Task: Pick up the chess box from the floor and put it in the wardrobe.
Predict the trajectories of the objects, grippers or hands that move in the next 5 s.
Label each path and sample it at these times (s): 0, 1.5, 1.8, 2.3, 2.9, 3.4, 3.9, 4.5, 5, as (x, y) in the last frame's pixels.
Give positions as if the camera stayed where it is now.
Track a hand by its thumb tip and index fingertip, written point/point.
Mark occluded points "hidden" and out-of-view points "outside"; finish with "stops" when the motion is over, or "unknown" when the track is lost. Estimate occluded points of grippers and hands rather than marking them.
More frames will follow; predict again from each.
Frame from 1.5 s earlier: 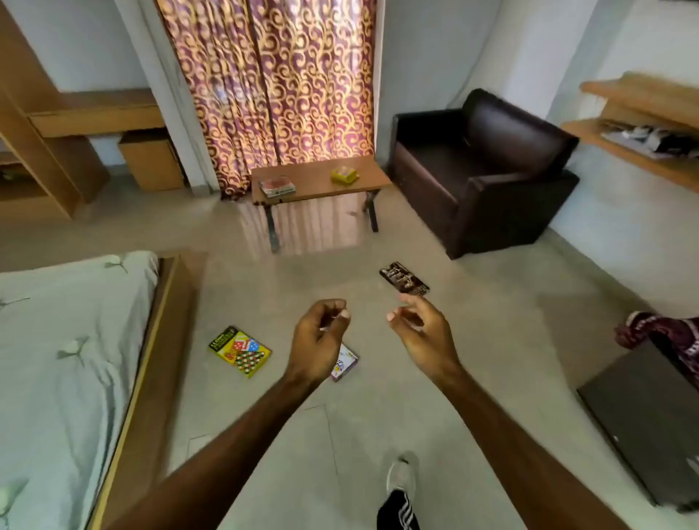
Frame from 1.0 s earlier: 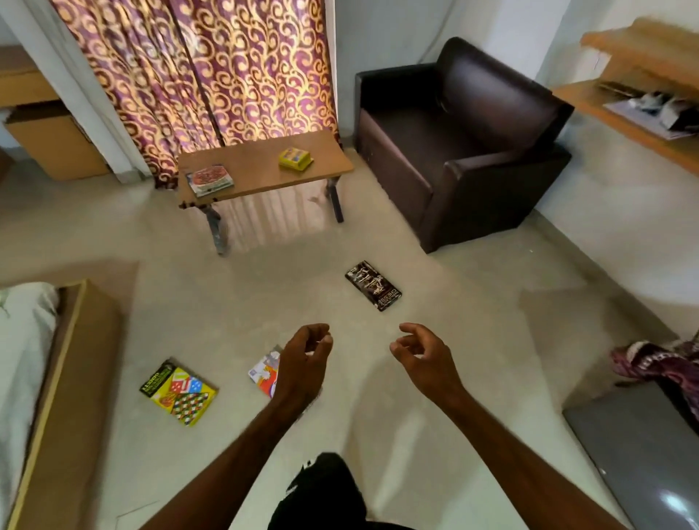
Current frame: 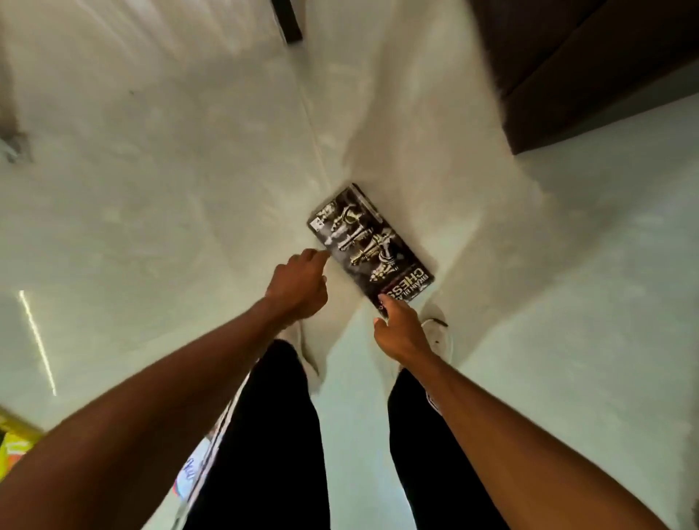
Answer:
black chess box: (370, 248) (361, 254) (308, 199) hidden hidden hidden hidden hidden hidden
left hand: (322, 277)/(328, 247) (339, 268)/(340, 247) (257, 230)/(244, 190) unknown
right hand: (378, 320)/(381, 296) (377, 268)/(385, 247) (345, 235)/(356, 185) unknown

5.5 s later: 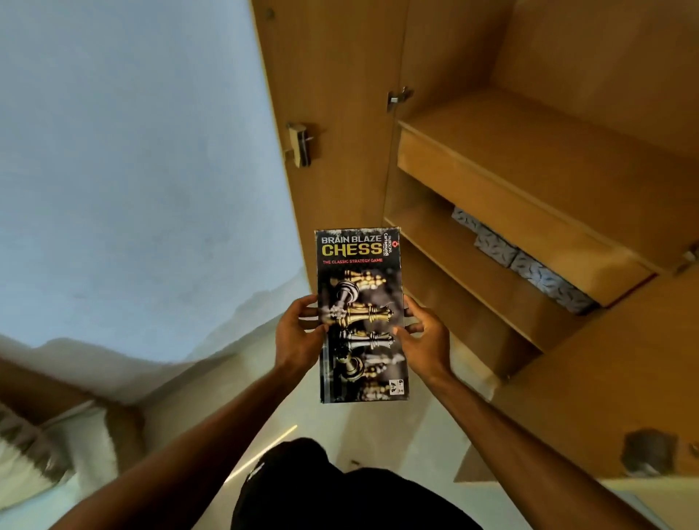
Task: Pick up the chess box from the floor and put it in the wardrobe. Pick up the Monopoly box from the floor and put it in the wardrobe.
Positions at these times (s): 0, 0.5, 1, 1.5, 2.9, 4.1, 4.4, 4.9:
black chess box: (362, 316) (411, 175) (456, 113) (469, 89) (463, 76) hidden hidden hidden
left hand: (332, 324)/(319, 300) (390, 194)/(389, 175) (437, 139)/(438, 124) (443, 132)/(445, 112) (362, 177)/(358, 168) outside outside unknown
right hand: (395, 328)/(406, 295) (434, 212)/(451, 187) (469, 135)/(480, 118) (473, 128)/(470, 120) (389, 161)/(382, 155) outside outside unknown

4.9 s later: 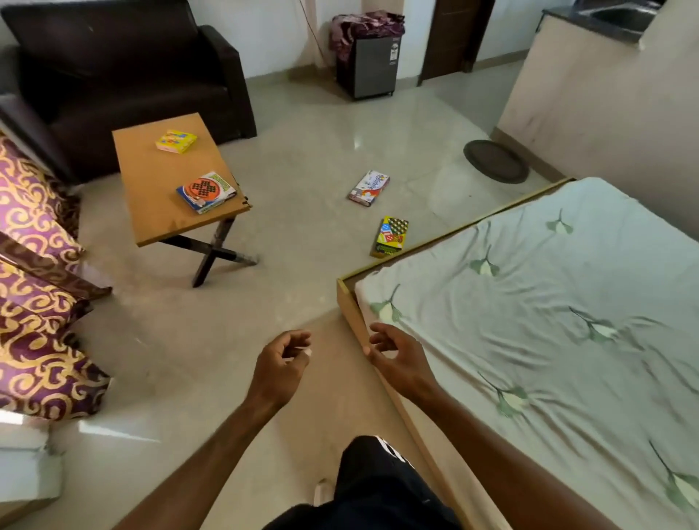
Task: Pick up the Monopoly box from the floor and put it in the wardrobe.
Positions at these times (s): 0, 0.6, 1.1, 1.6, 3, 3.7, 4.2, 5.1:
white Tambola game box: (369, 188) (369, 188) (369, 188) (369, 188) (384, 125) (379, 70) (350, 95) (283, 201)
left hand: (305, 354)/(311, 338) (280, 172)/(282, 164) (294, 101)/(299, 96) (342, 104)/(347, 102) (377, 115)/(381, 114) (371, 52)/(386, 47) (351, 74)/(369, 72) (302, 170)/(310, 181)
right hand: (365, 349)/(371, 326) (316, 172)/(319, 165) (323, 105)/(328, 101) (363, 104)/(368, 105) (383, 120)/(389, 121) (372, 62)/(384, 62) (333, 85)/(346, 82) (259, 182)/(265, 188)

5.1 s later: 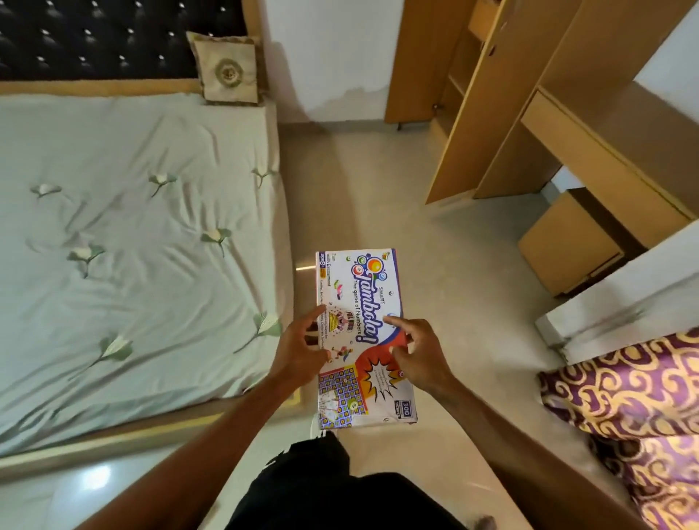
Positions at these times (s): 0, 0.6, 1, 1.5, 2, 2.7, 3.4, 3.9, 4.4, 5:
white Tambola game box: (364, 337) (392, 164) (387, 89) (386, 32) outside outside outside outside outside outside
left hand: (327, 357)/(326, 309) (371, 181)/(366, 157) (367, 113)/(364, 96) (372, 50)/(370, 39) (406, 17)/(408, 9) outside outside outside outside outside
right hand: (395, 346)/(388, 319) (410, 184)/(407, 168) (402, 111)/(397, 100) (398, 59)/(398, 51) (428, 26)/(431, 20) outside outside outside outside outside

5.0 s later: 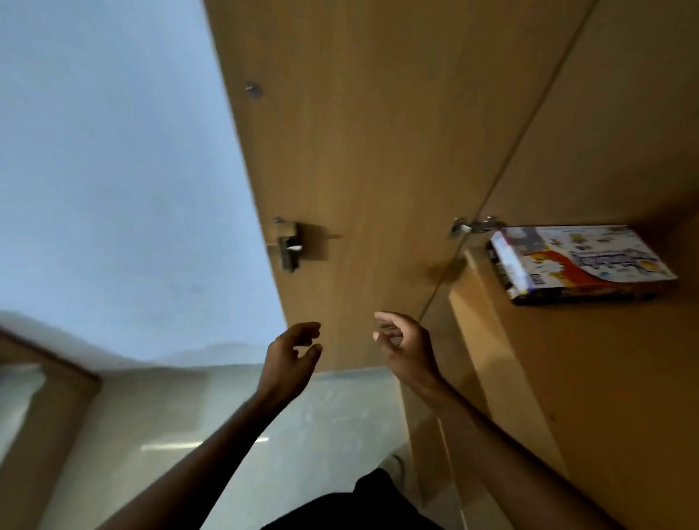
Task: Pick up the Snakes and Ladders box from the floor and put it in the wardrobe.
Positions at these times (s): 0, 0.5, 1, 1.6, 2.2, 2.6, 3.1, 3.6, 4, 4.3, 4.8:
left hand: (317, 348)/(322, 329) outside outside unknown
right hand: (377, 334)/(375, 316) (66, 454)/(55, 441) outside unknown

